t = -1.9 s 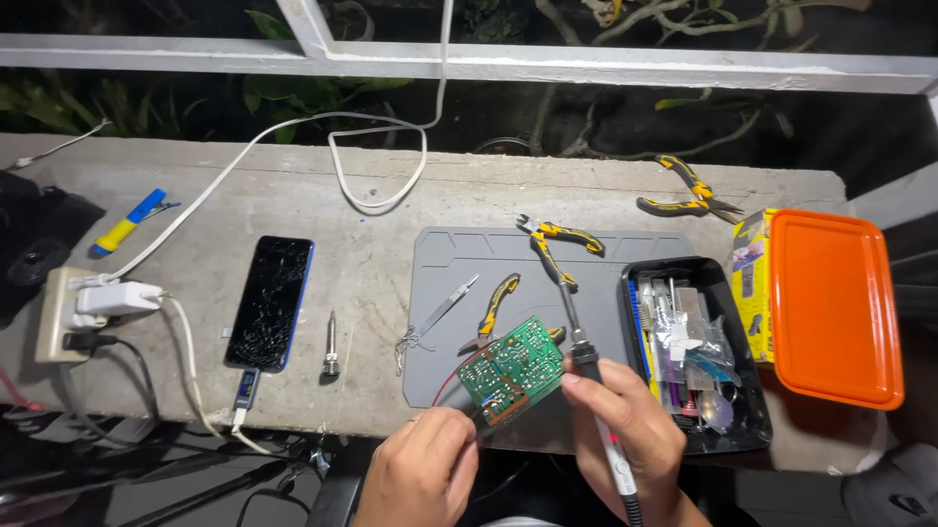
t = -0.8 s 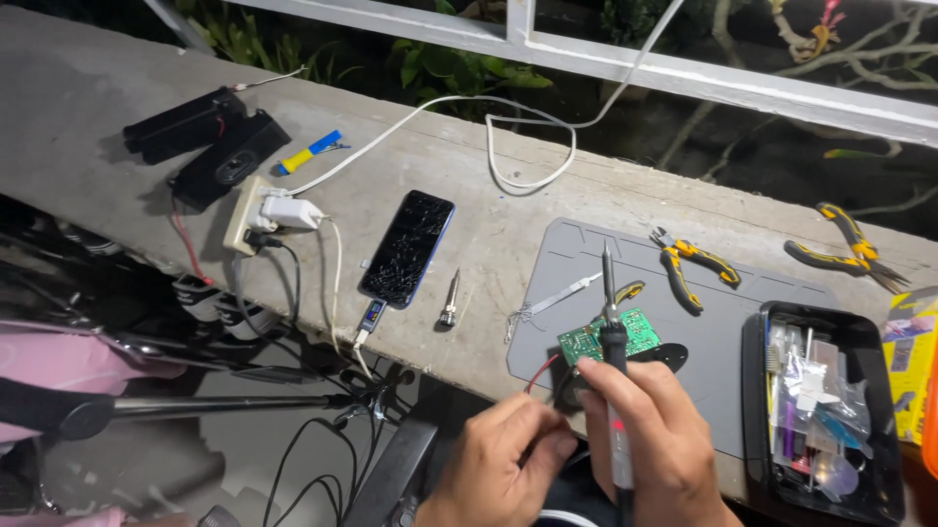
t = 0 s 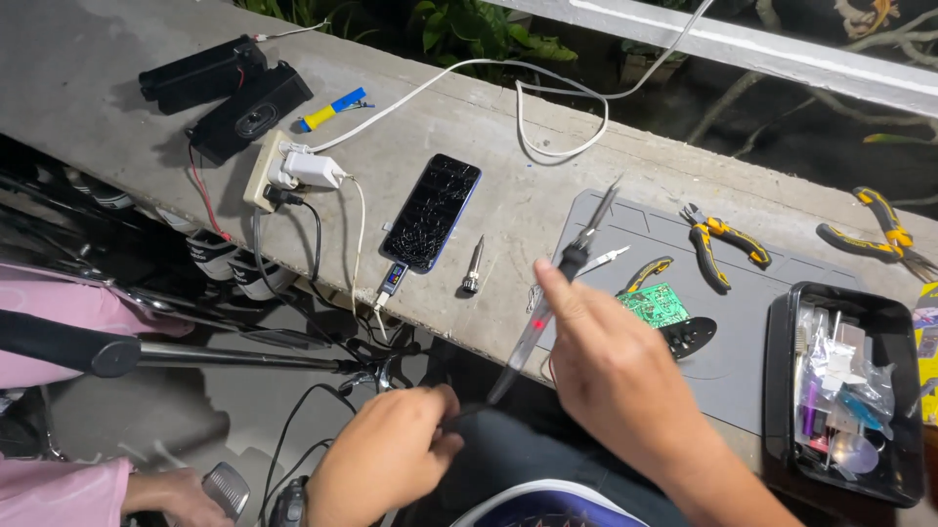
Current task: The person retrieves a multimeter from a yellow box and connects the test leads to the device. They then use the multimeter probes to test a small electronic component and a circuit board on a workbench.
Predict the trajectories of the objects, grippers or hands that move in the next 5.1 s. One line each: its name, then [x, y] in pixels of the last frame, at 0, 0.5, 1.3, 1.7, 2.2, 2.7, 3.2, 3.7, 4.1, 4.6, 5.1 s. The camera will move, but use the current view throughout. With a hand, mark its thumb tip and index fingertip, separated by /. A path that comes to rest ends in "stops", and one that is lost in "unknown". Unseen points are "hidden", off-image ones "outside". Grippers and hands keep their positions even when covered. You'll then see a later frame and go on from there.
soldering iron: [553, 293] [478, 304] [429, 307] [490, 294] [481, 292] [474, 286] [475, 279] stops
spare soldering tip with metal sleeve: [473, 268] [473, 268] [500, 278] [558, 274] [558, 272] [550, 273] [525, 266] [372, 136] hidden hidden hidden
left hand: [456, 443]/[449, 420] [468, 336]/[488, 308] [426, 322]/[428, 298] [490, 310]/[487, 289] [490, 313]/[470, 284] [472, 299]/[465, 283] [491, 286]/[480, 266] [373, 151]/[374, 153] [320, 113]/[332, 121] [510, 200]/[510, 209] [620, 376]/[624, 385]
right hand: [566, 329]/[544, 265] [466, 354]/[463, 288] [491, 319]/[493, 304] [559, 315]/[561, 300] [555, 312]/[564, 297] [551, 314]/[559, 307] [523, 305]/[535, 298] [477, 306]/[489, 294] unknown

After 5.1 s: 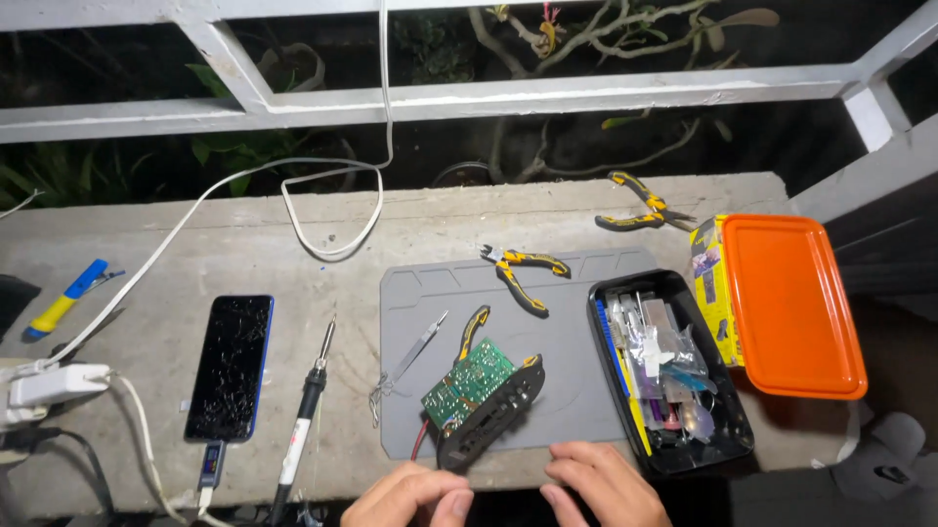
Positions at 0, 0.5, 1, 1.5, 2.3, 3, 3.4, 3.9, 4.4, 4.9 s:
green circuit board with black panel: [481, 400] [481, 400] [481, 400] [481, 400] [479, 411] [479, 409] [483, 419] [464, 439] [491, 419] [491, 419]
left hand: [463, 481]/[469, 489] [392, 460]/[405, 461] [396, 461]/[410, 465] [400, 457]/[414, 464] [477, 485]/[471, 474] [483, 482]/[477, 475] [507, 492]/[492, 484] [390, 524]/outside [400, 438]/[403, 423] [373, 414]/[390, 385]
right hand: [543, 476]/[548, 472] [512, 463]/[507, 451] [509, 470]/[504, 458] [509, 468]/[503, 456] [565, 424]/[555, 380] [537, 411]/[521, 372] [531, 412]/[507, 372] [482, 454]/[465, 432] [528, 415]/[520, 364] [529, 428]/[518, 404]

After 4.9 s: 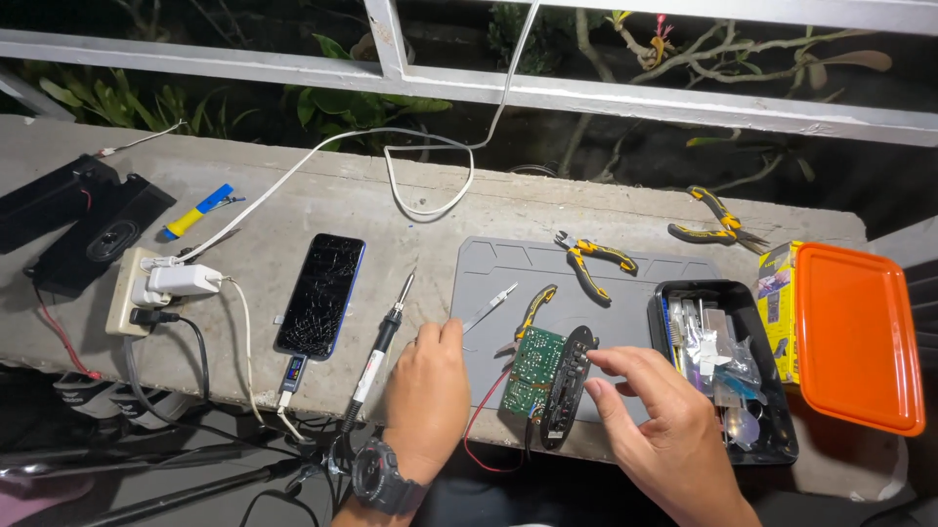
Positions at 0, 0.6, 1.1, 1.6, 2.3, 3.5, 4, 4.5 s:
tangle of solder wire: hidden hidden [661, 381] hidden hidden hidden hidden [633, 437]
black plastic container of tools: [721, 366] [721, 366] [721, 366] [700, 373] [733, 343] [858, 379] stops
orange plastic lid: [857, 337] [857, 337] [857, 337] [857, 337] [857, 337] [800, 308] [814, 318] [814, 318]
yellow multimeter box: [778, 310] [778, 310] [778, 310] [778, 310] [778, 310] [778, 310] [819, 322] [875, 391]
left hand: [438, 359]/[456, 337] [557, 359]/[562, 356] [644, 379]/[644, 375] [665, 447]/[643, 450] [647, 436]/[639, 443] [636, 452]/[625, 416] [685, 489]/[666, 475] [827, 450]/[770, 415]
right hand: [596, 384]/[588, 361] [605, 387]/[604, 352] [758, 383]/[765, 360] [764, 427]/[766, 411] [779, 396]/[778, 385] [689, 381]/[754, 336] [781, 353]/[859, 323] [854, 448]/[934, 405]

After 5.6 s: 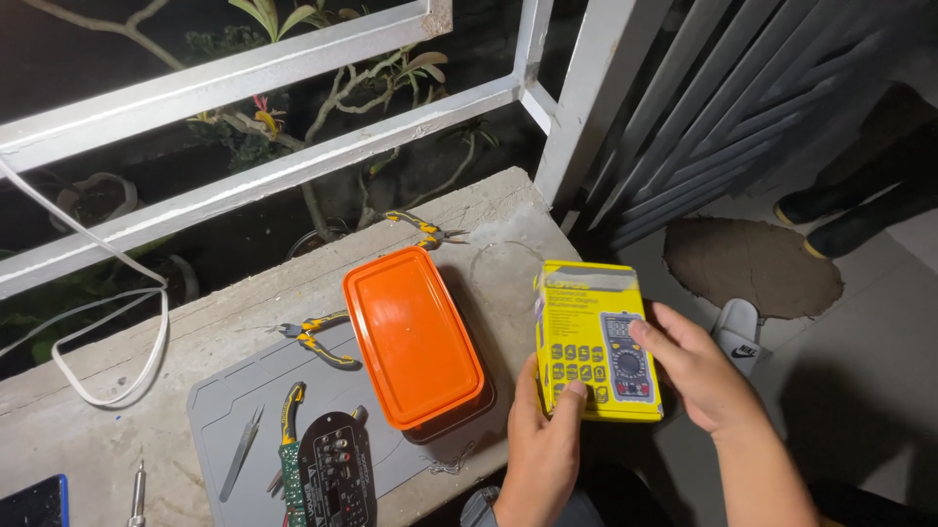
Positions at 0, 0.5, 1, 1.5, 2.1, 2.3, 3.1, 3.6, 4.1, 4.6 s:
yellow multimeter box: [596, 343] [567, 282] [556, 282] [555, 291] [535, 290] stops
red and black test leads: hidden hidden hidden [562, 314] [562, 314] [562, 314] [553, 322] [584, 282] [656, 286] [695, 318]
left hand: [575, 379]/[559, 351] [595, 369]/[532, 298] [560, 354]/[532, 295] [484, 276]/[487, 235] [463, 238]/[435, 209] [500, 321]/[490, 324] [504, 397]/[500, 384] [514, 409]/[509, 391] [568, 410]/[566, 390] [646, 382]/[624, 293]
right hand: [630, 327]/[614, 316] [595, 291]/[593, 284] [598, 285]/[609, 286] [586, 244]/[568, 249] [595, 307]/[587, 282] [597, 299]/[589, 278] [572, 334]/[574, 326] [598, 265]/[588, 252] [707, 252]/[681, 273] [752, 305]/[728, 261]

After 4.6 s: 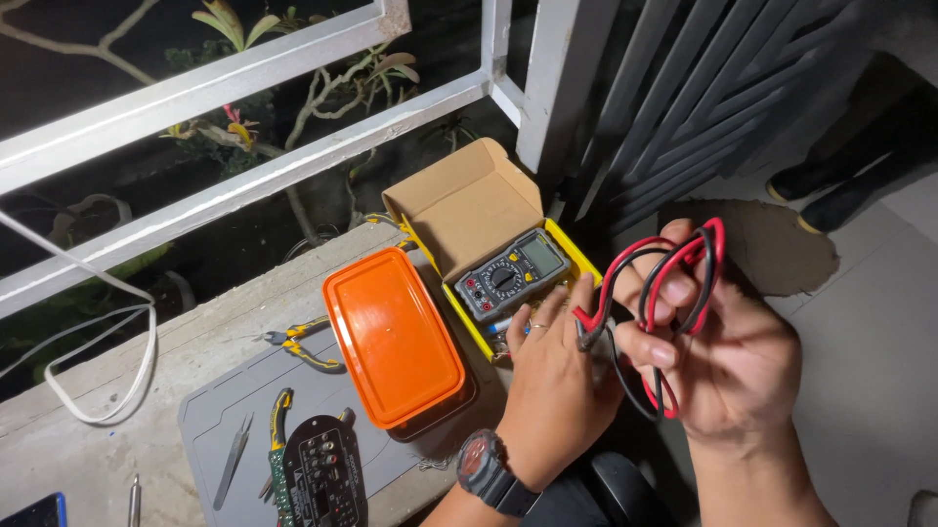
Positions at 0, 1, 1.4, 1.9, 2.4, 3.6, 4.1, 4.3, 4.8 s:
grey digital multimeter: [511, 274] [511, 274] [511, 274] [511, 274] [511, 274] [520, 271] [530, 252] [531, 234] [520, 246]
red and black test leads: [660, 300] [598, 407] [607, 403] [613, 388] [548, 423] [444, 422] [396, 430] [382, 410] [371, 385]
left hand: [624, 368]/[597, 279] [433, 493]/[378, 523] [553, 474]/[552, 472] [597, 454]/[594, 428] [499, 371]/[529, 378] [435, 395]/[459, 410] [417, 418]/[416, 426] [395, 407]/[381, 407] [372, 411]/[371, 407]
right hand: [707, 283]/[683, 241] [685, 287]/[663, 281] [632, 342]/[587, 306] [643, 360]/[602, 325] [584, 445]/[539, 399] [557, 300]/[539, 237] [574, 266]/[521, 214] [569, 266]/[525, 192] [549, 251]/[533, 182]

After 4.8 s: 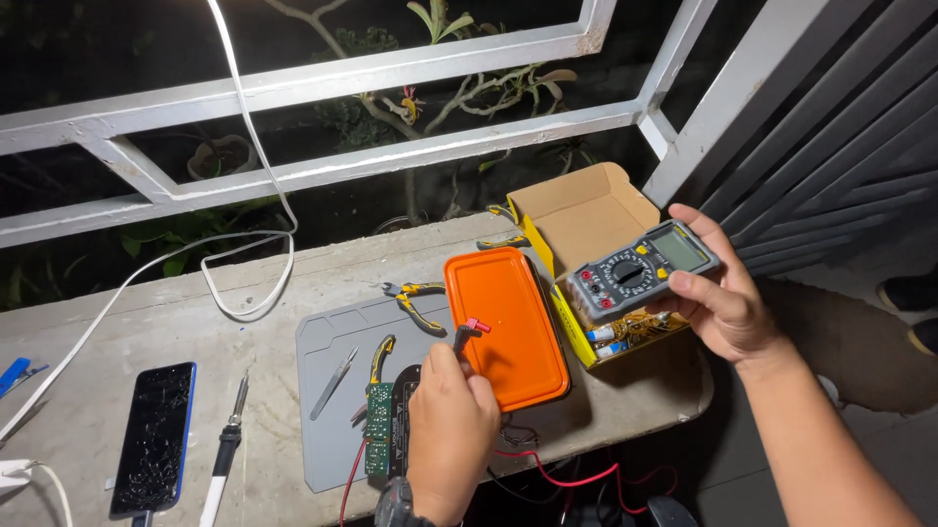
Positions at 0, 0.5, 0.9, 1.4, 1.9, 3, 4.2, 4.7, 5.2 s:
orange plastic lid: [506, 328] [461, 312] [516, 319] [509, 335] stops
grey digital multimeter: [642, 271] [701, 298] [680, 309] [582, 341] [606, 335] [597, 325] [506, 317] stops
red and black test leads: [469, 359] [485, 359] [580, 354] [492, 350] [491, 345] [494, 342] [487, 429] [577, 449] [571, 374]
left hand: [464, 382]/[463, 379] [497, 382]/[489, 381] [573, 360]/[562, 358] [475, 363]/[472, 361] [478, 365]/[471, 361] [478, 356]/[473, 358] [490, 426]/[500, 433] [571, 457]/[582, 448] [505, 388]/[501, 391]
right hand: [676, 280]/[670, 216] [720, 257]/[652, 260] [701, 266]/[645, 259] [587, 292]/[562, 302] [614, 287]/[592, 297] [608, 276]/[577, 283] [548, 307]/[537, 288] [596, 417]/[571, 390] [579, 349]/[568, 337]

